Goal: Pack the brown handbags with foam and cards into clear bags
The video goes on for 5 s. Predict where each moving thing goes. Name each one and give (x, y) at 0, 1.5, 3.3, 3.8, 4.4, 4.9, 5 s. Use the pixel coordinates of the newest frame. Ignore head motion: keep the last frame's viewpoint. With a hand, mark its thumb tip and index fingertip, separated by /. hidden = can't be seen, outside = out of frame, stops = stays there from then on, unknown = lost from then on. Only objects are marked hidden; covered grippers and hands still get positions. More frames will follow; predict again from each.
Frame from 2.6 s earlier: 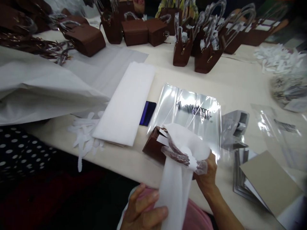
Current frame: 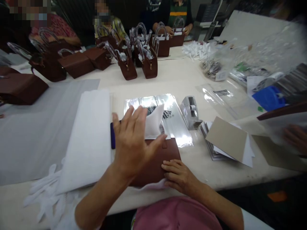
white foam sheet: (154, 123) (162, 158) (157, 158) (152, 159) (155, 162) (157, 160) (155, 162)
piece of clear tape: hidden hidden (198, 129) (174, 181) (176, 190) (181, 184) hidden
left hand: (161, 135)/(149, 118) (172, 184)/(176, 180) (167, 190)/(174, 186) (166, 190)/(173, 188) (171, 192)/(173, 193) (171, 193)/(179, 188) (171, 195)/(177, 191)
right hand: (166, 183)/(166, 179) (180, 176)/(179, 176) (199, 123)/(198, 127) (177, 183)/(177, 189) (177, 194)/(181, 190) (179, 186)/(183, 186) (182, 186)/(184, 185)

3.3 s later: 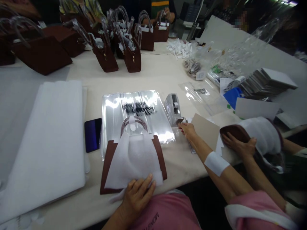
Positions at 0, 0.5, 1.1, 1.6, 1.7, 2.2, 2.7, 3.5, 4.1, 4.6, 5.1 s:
brown handbag: (134, 162) (133, 162) (134, 165) (135, 162) (134, 163) (126, 170) (120, 174) (127, 173) (125, 174) (128, 170) (127, 169)
white foam sheet: (136, 160) (130, 161) (133, 164) (137, 161) (135, 163) (114, 181) (110, 179) (111, 186) (106, 189) (111, 181) (115, 178)
piece of clear tape: (179, 125) (155, 181) (157, 188) (162, 181) hidden hidden hidden hidden hidden hidden hidden
left hand: (147, 191)/(155, 186) (147, 191)/(154, 187) (151, 192)/(154, 193) (152, 193)/(160, 186) (151, 195)/(158, 190) (111, 217)/(102, 212) (109, 207)/(109, 205) (106, 194)/(109, 190) (105, 194)/(106, 195) (101, 192)/(105, 188) (105, 200)/(108, 191)
right hand: (180, 120)/(179, 123) (157, 183)/(157, 188) (157, 193)/(162, 187) (160, 183)/(164, 183) (164, 183)/(166, 181) (117, 199)/(112, 179) (119, 185)/(111, 171) (124, 195)/(105, 193) (122, 201)/(104, 202) (123, 200)/(109, 197) (146, 178)/(145, 163)

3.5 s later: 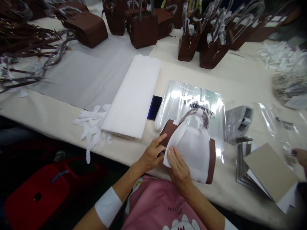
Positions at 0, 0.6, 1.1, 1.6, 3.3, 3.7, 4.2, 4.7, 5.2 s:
brown handbag: (188, 150) (187, 149) (186, 148) (187, 147) (190, 141) stops
white foam sheet: (190, 150) (189, 150) (188, 148) (186, 148) (190, 142) stops
piece of clear tape: hidden hidden hidden hidden (246, 145) (200, 164) (170, 162) (169, 163) (165, 162)
left hand: (164, 153)/(166, 152) (164, 153)/(164, 154) (161, 149)/(163, 149) (159, 157)/(165, 152) (164, 155)/(169, 150) (163, 157)/(168, 148) (162, 156)/(170, 157) stops
right hand: (175, 164)/(169, 152) (173, 167)/(168, 157) (171, 167)/(162, 157) (205, 165)/(211, 153) (247, 141)/(243, 142) (206, 164)/(203, 166) (172, 164)/(169, 168) (170, 163)/(169, 166) (168, 168)/(164, 167)

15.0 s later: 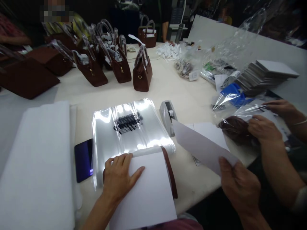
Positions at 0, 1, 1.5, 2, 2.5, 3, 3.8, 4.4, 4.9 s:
brown handbag: (146, 182) (119, 218) (118, 221) (132, 200) (138, 193) (135, 185) (133, 197) stops
white foam sheet: (146, 151) (116, 213) (114, 208) (133, 180) (138, 179) (136, 169) (126, 175) stops
tan and white card: (204, 148) (148, 153) (128, 167) (122, 169) (117, 172) hidden hidden hidden hidden
white-faced card: (144, 192) outside outside (143, 210) (150, 201) (147, 188) (136, 195) (134, 211) (140, 213)
clear plastic bag with logo: (130, 133) (130, 133) (130, 133) (130, 133) (130, 133) (126, 133) (116, 133) (118, 137) (118, 138)
left hand: (140, 167)/(132, 156) outside/(98, 229) outside/(105, 219) (138, 205)/(126, 186) (142, 210)/(131, 188) (143, 196)/(129, 175) (103, 145)/(108, 141) (98, 150)/(101, 151) (103, 155)/(107, 152)
right hand: (219, 160)/(216, 151) (151, 148)/(148, 134) (151, 158)/(151, 161) unknown

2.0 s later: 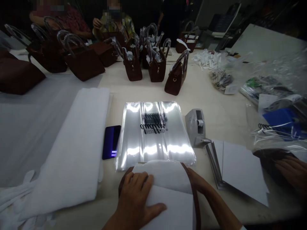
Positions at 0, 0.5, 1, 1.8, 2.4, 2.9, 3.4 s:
brown handbag: (159, 195) (165, 190) (160, 181) (160, 192) stops
white foam sheet: (166, 176) (170, 177) (166, 166) (165, 169) stops
white-faced card: (169, 210) (176, 204) (172, 189) (159, 191) (156, 206) (158, 210) (162, 201)
clear plastic bag with logo: (154, 134) (154, 134) (153, 129) (151, 127) (152, 130) stops
left hand: (164, 202)/(155, 178) (168, 208)/(158, 182) (167, 196)/(156, 170) (137, 133)/(142, 131) (132, 137)/(133, 138) (136, 143)/(138, 141) (132, 145)/(136, 143)

